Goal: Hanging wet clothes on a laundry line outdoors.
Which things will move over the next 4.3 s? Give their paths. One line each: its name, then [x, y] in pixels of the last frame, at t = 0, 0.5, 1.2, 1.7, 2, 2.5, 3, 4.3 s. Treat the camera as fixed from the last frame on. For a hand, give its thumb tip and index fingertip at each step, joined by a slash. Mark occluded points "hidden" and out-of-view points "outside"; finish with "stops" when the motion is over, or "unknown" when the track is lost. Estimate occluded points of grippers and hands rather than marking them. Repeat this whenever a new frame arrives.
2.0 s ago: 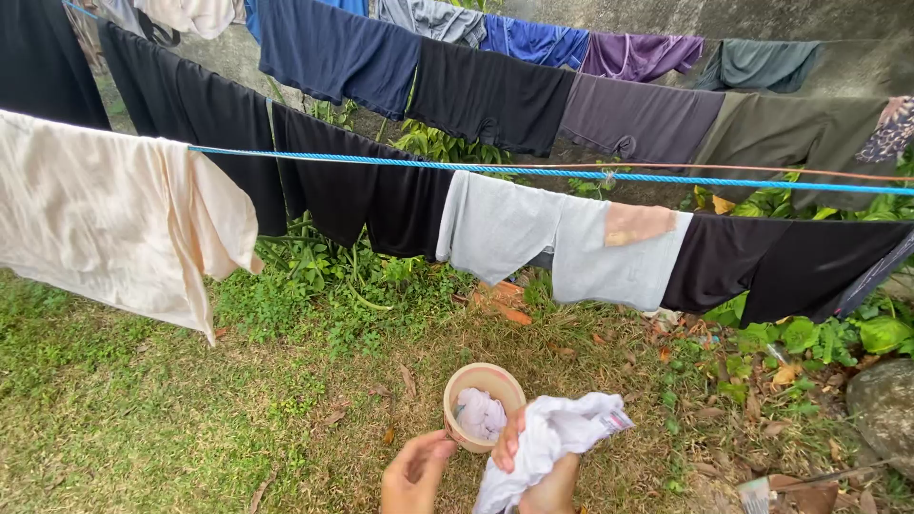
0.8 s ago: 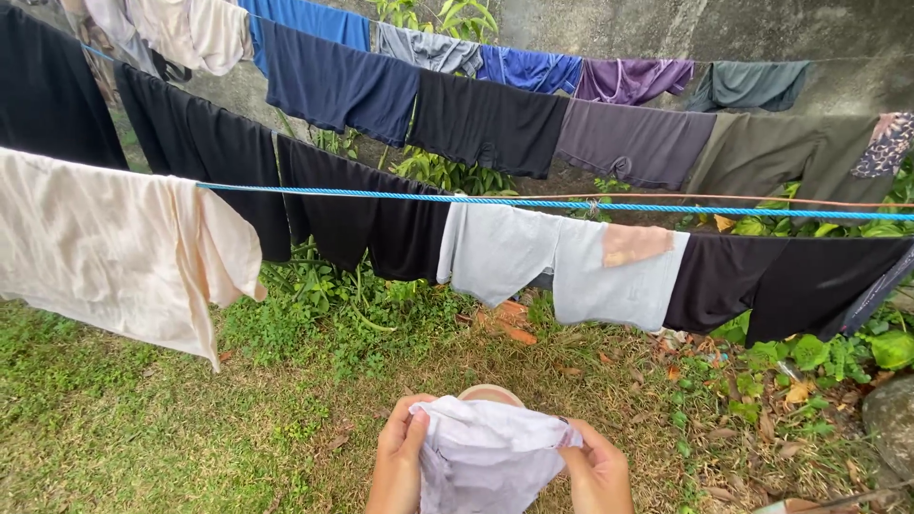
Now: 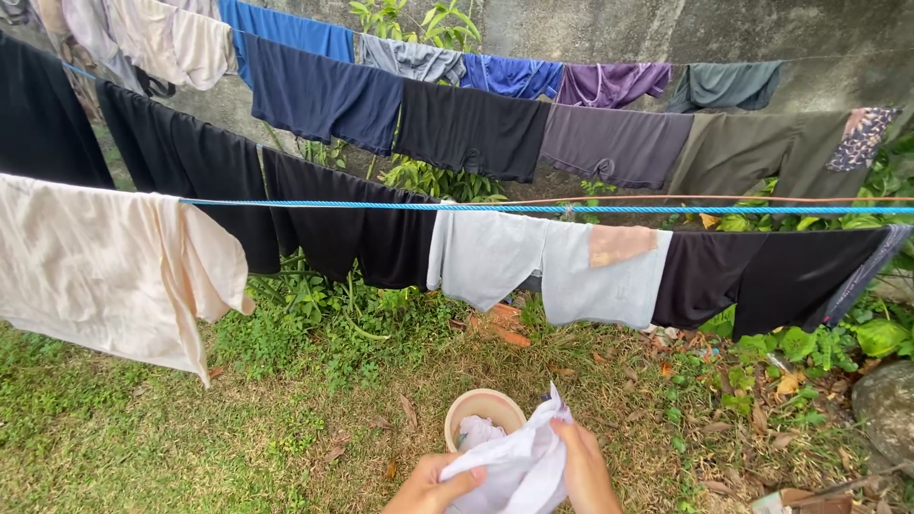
large white T-shirt: [514, 468] [483, 472] [462, 459] [418, 461] [432, 433] [450, 418] [531, 226] [442, 348]
left hand: [479, 476]/[494, 466] [428, 409]/[410, 433] [379, 374]/[355, 369] [304, 404]/[262, 399] [200, 395]/[169, 400] [61, 306]/[15, 301] outside [188, 257]/[190, 263]
right hand: [561, 425]/[547, 417] [565, 493]/[558, 429] [559, 485]/[574, 446] [591, 489]/[590, 477] [649, 447]/[660, 435] [822, 472]/[813, 452] unknown

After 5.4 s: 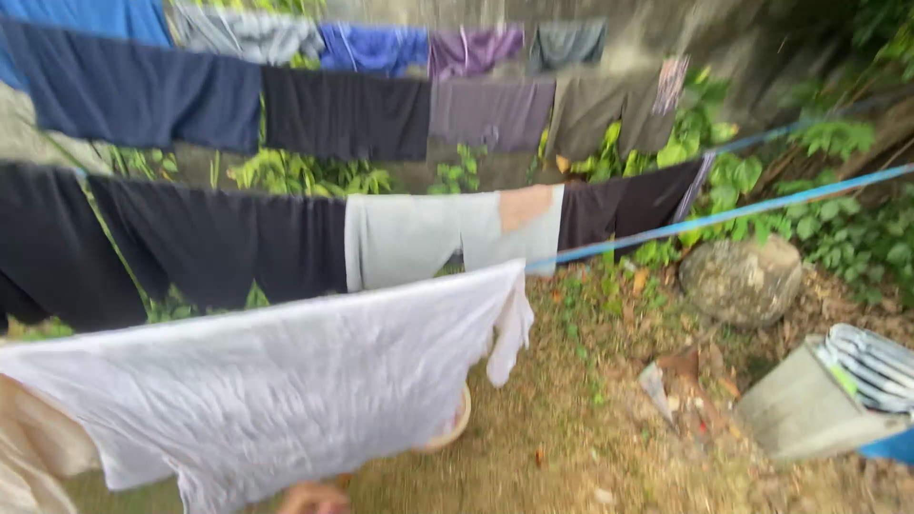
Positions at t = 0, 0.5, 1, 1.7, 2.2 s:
small white printed T-shirt: hidden [438, 388] [438, 388] [449, 386] [432, 360]
left hand: [333, 498]/[333, 496] outside [439, 419]/[438, 412] [437, 385]/[431, 390] [435, 371]/[411, 366]
right hand: [620, 502]/[612, 490] outside [474, 450]/[469, 443] [472, 420]/[472, 408] [457, 399]/[459, 392]

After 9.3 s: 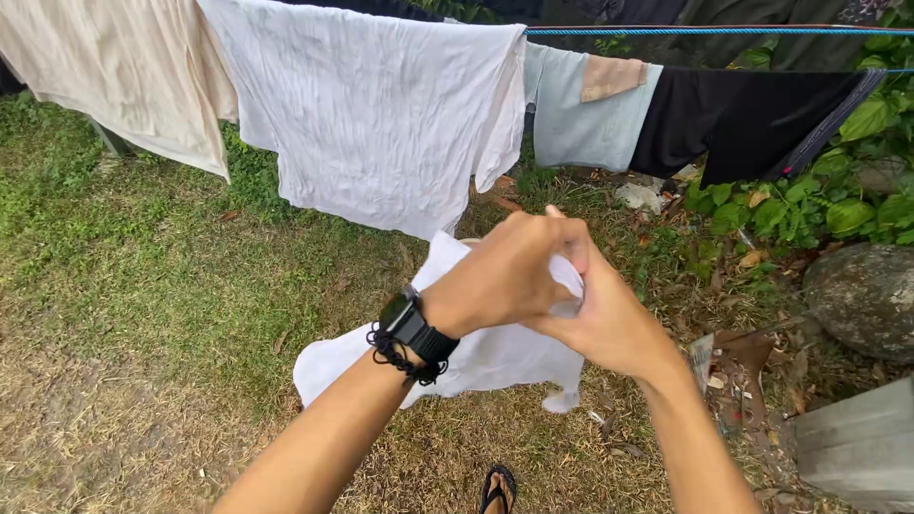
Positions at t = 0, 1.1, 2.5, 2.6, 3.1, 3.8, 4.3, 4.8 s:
small white printed T-shirt: [464, 350] [558, 382] [622, 407] [609, 396] [526, 327] [608, 382] [637, 414] [624, 342]
left hand: [567, 298]/[572, 262] [452, 281]/[453, 294] [475, 390]/[476, 395] [444, 342]/[445, 342] [634, 334]/[635, 316] [556, 418]/[549, 381] [535, 407]/[525, 409] [543, 333]/[523, 268]
right hand: [524, 320]/[545, 210] [711, 352]/[698, 335] [735, 365]/[719, 337] [754, 380]/[747, 357] [602, 372]/[626, 302] [609, 338]/[639, 340] [728, 371]/[717, 337] [769, 341]/[772, 326]

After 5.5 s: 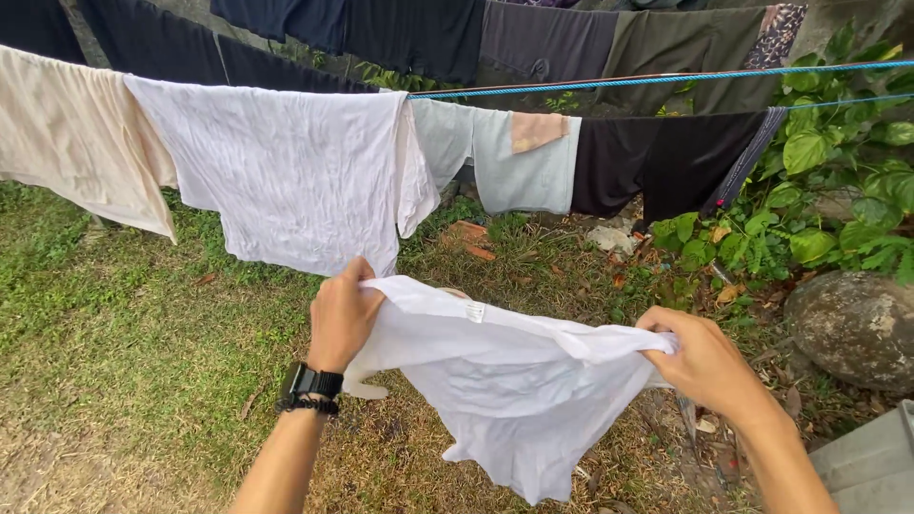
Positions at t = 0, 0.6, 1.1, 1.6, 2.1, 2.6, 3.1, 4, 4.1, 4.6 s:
small white printed T-shirt: [514, 383] [467, 376] [479, 388] [500, 399] [513, 399] [484, 410] [519, 397] [486, 390] [492, 394] [493, 352]
left hand: [373, 281]/[368, 278] [360, 284]/[340, 290] [380, 325]/[376, 338] [433, 320]/[435, 354] [509, 397]/[527, 368] [440, 377]/[466, 353] [440, 344]/[440, 348] [507, 350]/[512, 326] [517, 346]/[522, 340] [334, 287]/[347, 298]
right hand: [634, 344]/[639, 341] [599, 357]/[618, 366] [614, 349]/[609, 360] [588, 350]/[572, 357] [559, 392]/[543, 390] [548, 383]/[544, 385] [597, 355]/[584, 344] [518, 364]/[544, 285] [513, 360]/[512, 337] [664, 326]/[672, 327]

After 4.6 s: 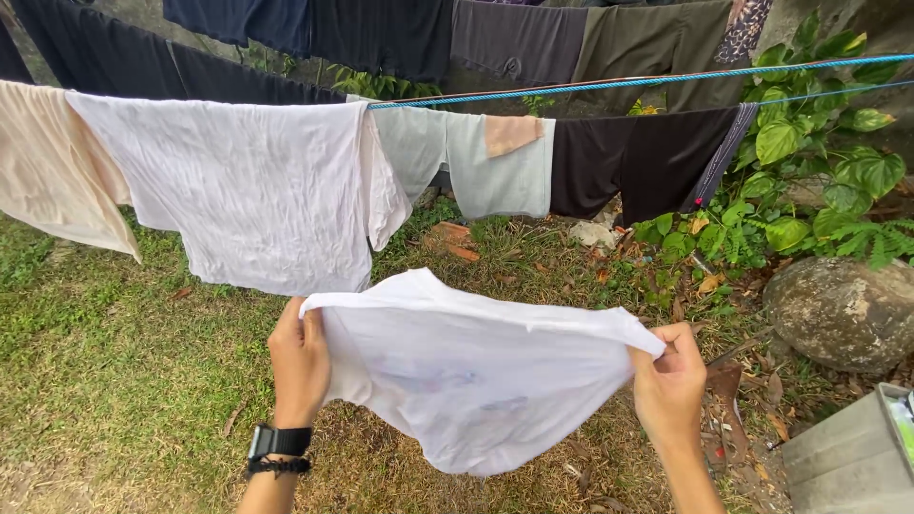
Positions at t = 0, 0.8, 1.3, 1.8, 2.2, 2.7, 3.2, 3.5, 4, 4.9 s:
small white printed T-shirt: [471, 368] [474, 431] [490, 430] [509, 416] [503, 430] [496, 426] [487, 405] [477, 413] [472, 418] [485, 408]
left hand: [304, 305]/[318, 316] [426, 359]/[421, 395] [469, 438]/[486, 404] [476, 439]/[495, 416] [456, 414]/[488, 381] [434, 379]/[448, 359] [442, 390]/[451, 349] [449, 383]/[449, 359] [446, 382]/[431, 364] [486, 398]/[494, 363]
right hand: [643, 336]/[651, 337] [532, 386]/[521, 395] [540, 400]/[506, 399] [533, 424]/[503, 388] [560, 404]/[547, 383] [551, 389]/[550, 378] [532, 391]/[532, 376] [516, 391]/[518, 377] [498, 401]/[506, 389] [498, 459]/[544, 357]

